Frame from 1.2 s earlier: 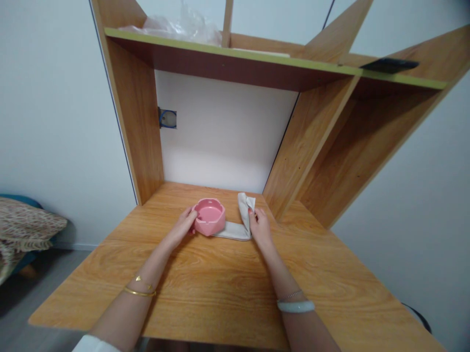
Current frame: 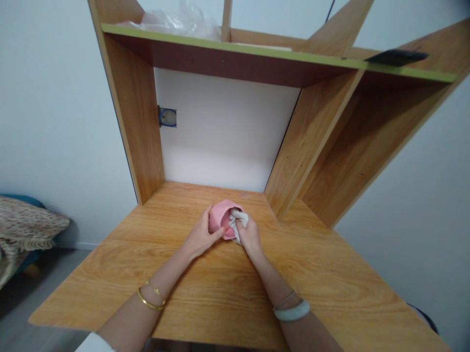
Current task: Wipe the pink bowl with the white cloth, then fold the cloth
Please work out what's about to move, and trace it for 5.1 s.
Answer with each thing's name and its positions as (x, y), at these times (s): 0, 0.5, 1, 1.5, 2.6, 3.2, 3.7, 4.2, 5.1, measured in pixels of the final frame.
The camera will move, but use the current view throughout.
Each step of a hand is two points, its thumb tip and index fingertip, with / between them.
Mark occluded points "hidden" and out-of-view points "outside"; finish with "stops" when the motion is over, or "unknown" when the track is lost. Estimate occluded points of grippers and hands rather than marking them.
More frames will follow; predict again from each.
white cloth: (238, 222) (234, 226) (237, 226) (233, 228) (234, 231) (236, 231) (235, 230) (236, 233) (236, 236)
right hand: (237, 222)/(236, 212) (235, 220)/(248, 205) (236, 221)/(244, 207) (234, 221)/(248, 204) (234, 221)/(249, 204) (239, 221)/(247, 205) (236, 220)/(250, 202) (238, 221)/(246, 204) (236, 223)/(245, 204)

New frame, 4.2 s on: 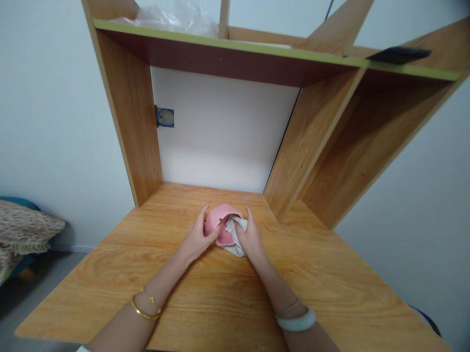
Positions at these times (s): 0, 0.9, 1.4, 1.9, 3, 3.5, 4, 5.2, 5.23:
pink bowl: (222, 223) (221, 229) (220, 221) (222, 230) (224, 222) (220, 227) (226, 221) (213, 220) (211, 219)
white cloth: (236, 236) (235, 239) (230, 237) (237, 239) (233, 242) (234, 241) (234, 241) (227, 241) (226, 241)
left hand: (219, 230)/(209, 206) (218, 234)/(214, 205) (220, 231)/(209, 207) (220, 234)/(213, 207) (222, 231)/(210, 207) (220, 237)/(214, 209) (225, 233)/(211, 207) (206, 218)/(203, 214) (204, 217)/(202, 214)

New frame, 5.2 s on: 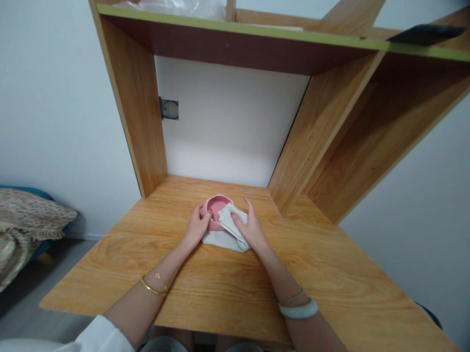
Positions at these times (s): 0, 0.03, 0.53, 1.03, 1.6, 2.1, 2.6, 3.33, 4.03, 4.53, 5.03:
pink bowl: (217, 211) (216, 210) (209, 197) (250, 203) (271, 215) (267, 212) stops
white cloth: (231, 232) (230, 232) (224, 235) (224, 235) (242, 236) (224, 234) (235, 235) (238, 238) (237, 235) (220, 231) (211, 233)
left hand: (210, 210)/(208, 205) (209, 208)/(206, 206) (202, 201)/(196, 200) (220, 215)/(214, 196) (219, 229)/(222, 223) (202, 224)/(203, 222) (205, 226)/(207, 224) (210, 220)/(215, 218) (224, 238)/(233, 237) (173, 206)/(178, 204) (196, 212)/(198, 219)
right hand: (233, 215)/(245, 198) (232, 216)/(244, 198) (234, 209)/(239, 198) (266, 207)/(259, 206) (285, 217)/(281, 227) (255, 211)/(257, 209) (261, 228)/(268, 212) (279, 238)/(284, 248) (261, 220)/(265, 223) (186, 228)/(196, 220) (230, 225)/(240, 236)

